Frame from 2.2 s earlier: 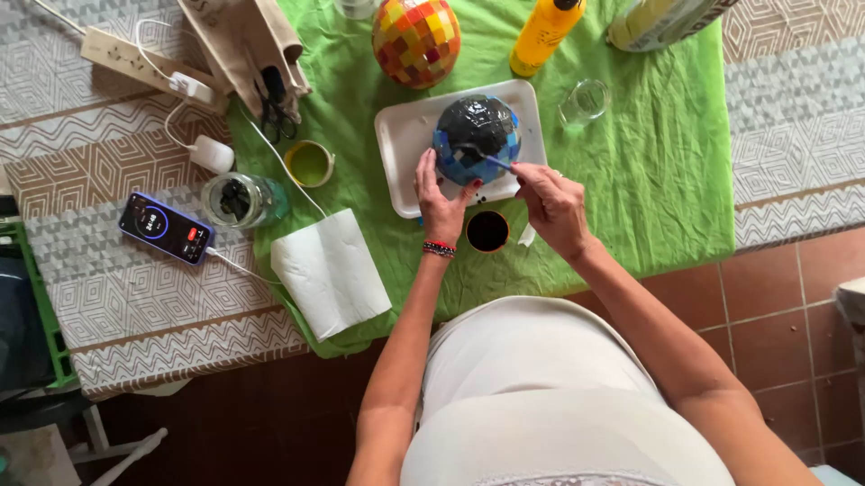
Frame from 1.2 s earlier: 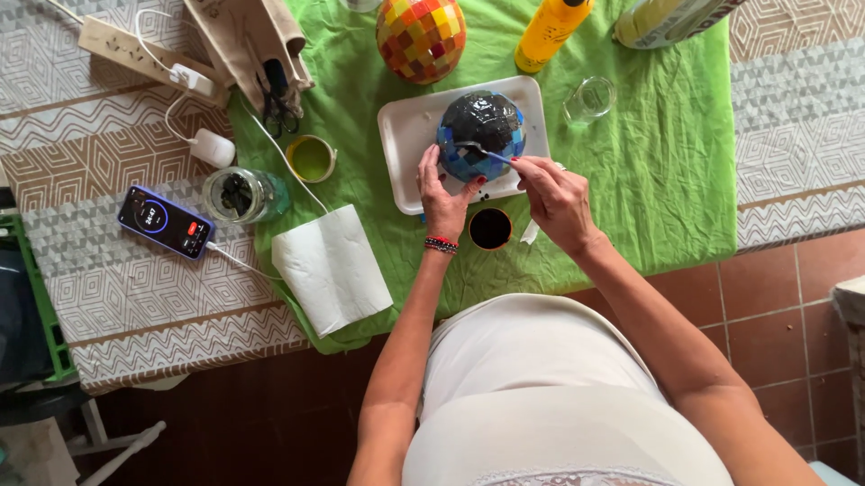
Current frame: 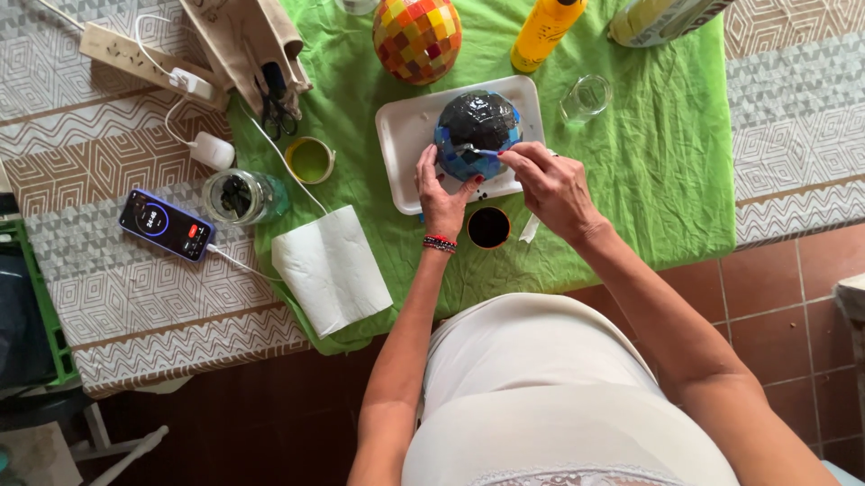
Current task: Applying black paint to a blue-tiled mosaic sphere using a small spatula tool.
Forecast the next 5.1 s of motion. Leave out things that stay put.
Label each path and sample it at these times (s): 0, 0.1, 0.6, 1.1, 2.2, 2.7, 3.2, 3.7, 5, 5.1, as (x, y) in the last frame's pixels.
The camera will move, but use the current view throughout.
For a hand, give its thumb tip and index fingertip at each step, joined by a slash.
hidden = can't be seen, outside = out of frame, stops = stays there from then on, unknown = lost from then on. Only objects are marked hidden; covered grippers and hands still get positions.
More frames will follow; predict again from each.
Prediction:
blue-handled spoon: (495, 154) (494, 151) (491, 150) (492, 152) (492, 158) (495, 155) (500, 156) (505, 158) (538, 139) (541, 136)
right hand: (519, 158)/(501, 155) (521, 157)/(500, 154) (516, 157)/(497, 154) (520, 159)/(500, 155) (515, 165)/(495, 159) (524, 163)/(503, 158) (531, 164)/(509, 156) (539, 165)/(518, 159) (573, 146)/(564, 137) (576, 144)/(568, 134)

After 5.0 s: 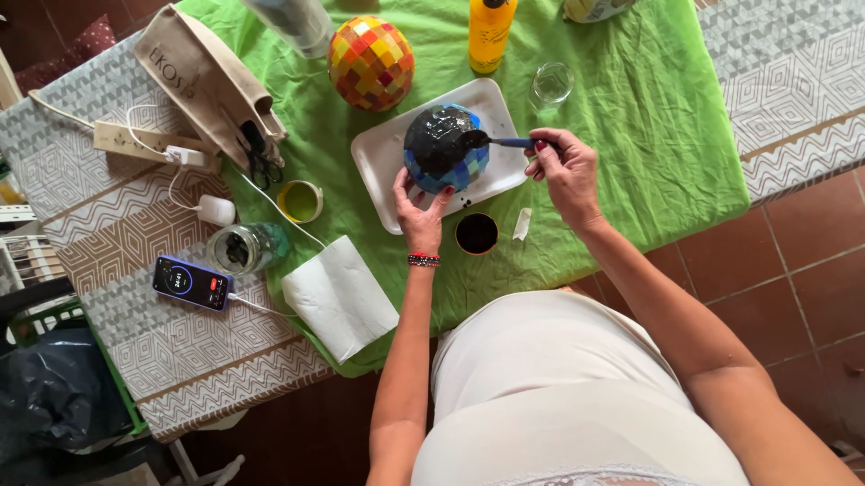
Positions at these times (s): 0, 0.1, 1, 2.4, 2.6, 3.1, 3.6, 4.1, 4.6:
blue-handled spoon: (506, 142) (508, 138) (498, 143) (496, 223) (500, 221) (494, 225) (496, 207) (508, 180) (507, 139)
small orange cup of black paint: (476, 234) (476, 234) (476, 234) (476, 234) (476, 234) (476, 233) (462, 218) (440, 201) (448, 228)
left hand: (458, 187)/(406, 167) (458, 186)/(407, 168) (454, 187)/(405, 167) (456, 181)/(404, 163) (460, 204)/(394, 189) (492, 253)/(460, 214) (491, 230)/(444, 202) (478, 209)/(422, 188) (483, 234)/(430, 212)
right hand: (541, 141)/(532, 134) (544, 139)/(535, 131) (529, 144)/(521, 134) (515, 220)/(502, 215) (512, 217)/(504, 211) (511, 215)/(502, 215) (530, 183)/(514, 190) (549, 154)/(535, 164) (548, 115)/(535, 123)

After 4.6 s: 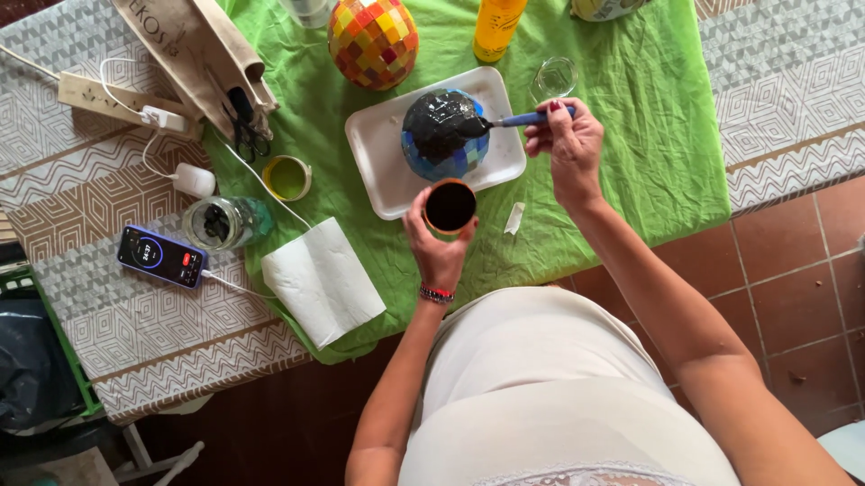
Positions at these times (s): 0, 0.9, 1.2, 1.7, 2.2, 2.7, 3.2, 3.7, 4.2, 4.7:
blue-handled spoon: (514, 121) (503, 117) (504, 115) (503, 114) (500, 116) (496, 116) (497, 121) (493, 111) (500, 121) (500, 134)
small orange cup of black paint: (449, 207) (475, 233) stops
left hand: (479, 218)/(427, 191) (444, 200)/(393, 172) (481, 180)/(399, 144) (480, 205)/(474, 198) (464, 185)/(464, 178) (444, 170)/(432, 171) (442, 157)/(438, 150) (420, 151)/(428, 137) (422, 161)/(435, 156) (422, 172)/(434, 164)
right hand: (558, 99)/(543, 107) (539, 101)/(529, 106) (544, 100)/(533, 105) (541, 100)/(531, 103) (540, 103)/(528, 106) (535, 101)/(525, 106) (534, 108)/(524, 113) (537, 98)/(525, 101) (542, 120)/(531, 115) (533, 146)/(525, 138)

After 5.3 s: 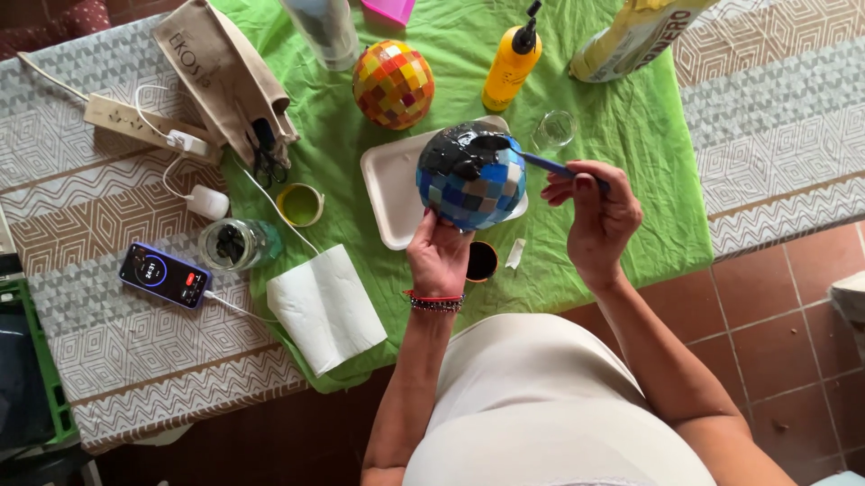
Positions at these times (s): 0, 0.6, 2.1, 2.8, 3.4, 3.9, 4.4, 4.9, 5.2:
blue-tiled mosaic sphere: (470, 174) (469, 173) (470, 179) (469, 178) (469, 165) stops
blue-handled spoon: (537, 161) (534, 169) (516, 175) (503, 181) (511, 177) (521, 158) (518, 165) (515, 180) (527, 155)
left hand: (430, 209)/(436, 196) (429, 214)/(433, 200) (448, 212)/(454, 200) (449, 212)/(454, 195) (440, 199)/(446, 188) (440, 192)/(445, 182) (436, 187)/(444, 179) (433, 186)/(444, 178) (434, 191)/(445, 186)
right hand: (586, 176)/(571, 167) (582, 184)/(566, 177) (545, 191)/(532, 181) (534, 202)/(522, 190) (539, 201)/(528, 188) (549, 181)/(538, 167) (544, 191)/(532, 175) (540, 200)/(530, 187) (559, 177)/(546, 164)

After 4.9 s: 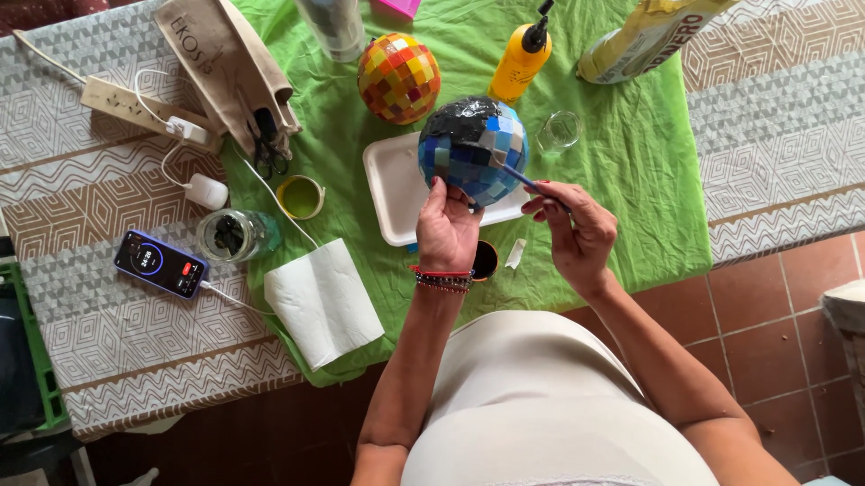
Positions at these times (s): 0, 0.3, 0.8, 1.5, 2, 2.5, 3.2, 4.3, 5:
blue-tiled mosaic sphere: (472, 150) (475, 154) (472, 156) (476, 159) (478, 158) (475, 161) (474, 161) (450, 162) (440, 168)
blue-handled spoon: (520, 177) (534, 152) (530, 166) (531, 164) (523, 164) (520, 162) (518, 161) (543, 190) (497, 228)
left hand: (435, 182)/(446, 173) (436, 187)/(447, 181) (434, 186)/(446, 180) (435, 188)/(447, 185) (440, 188)/(451, 182) (442, 187)/(454, 179) (451, 193)/(457, 183) (435, 189)/(436, 180) (424, 189)/(430, 183)
right hand: (546, 198)/(536, 185) (566, 175)/(553, 162) (561, 188)/(548, 174) (560, 185)/(549, 171) (551, 185)/(539, 169) (547, 184)/(536, 167) (544, 183)/(532, 165) (593, 191)/(577, 189) (510, 230)/(502, 227)

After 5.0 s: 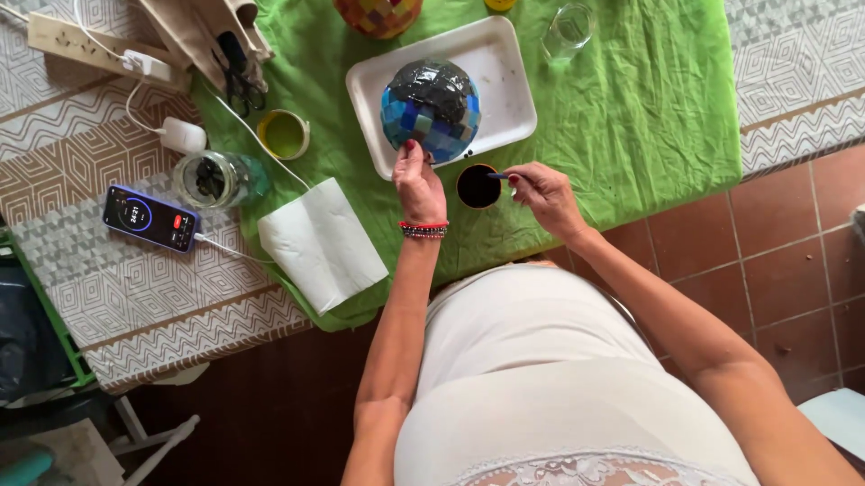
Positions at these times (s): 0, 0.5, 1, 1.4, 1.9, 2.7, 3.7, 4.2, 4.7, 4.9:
blue-tiled mosaic sphere: (430, 111) (430, 112) (431, 113) (454, 106) (464, 104) (453, 87) (457, 99) (463, 101) stops
blue-handled spoon: (497, 175) (512, 179) (518, 144) (506, 82) (506, 71) (506, 73) (526, 79) (516, 102) (511, 88) (506, 101)
left hand: (414, 137)/(419, 129) (413, 142)/(418, 134) (412, 138)/(420, 133) (437, 140)/(444, 128) (445, 136)/(452, 122) (461, 137)/(454, 107) (476, 171)/(451, 141) (475, 180)/(451, 135) (486, 181)/(468, 133) (488, 182)/(468, 136)
right hand: (512, 176)/(502, 173) (543, 161)/(528, 168) (572, 119)/(553, 127) (568, 66)/(546, 69) (560, 66)/(539, 65) (561, 71)/(542, 69) (577, 88)/(560, 83) (565, 110)/(549, 103) (555, 99)/(541, 89) (535, 115)/(526, 103)

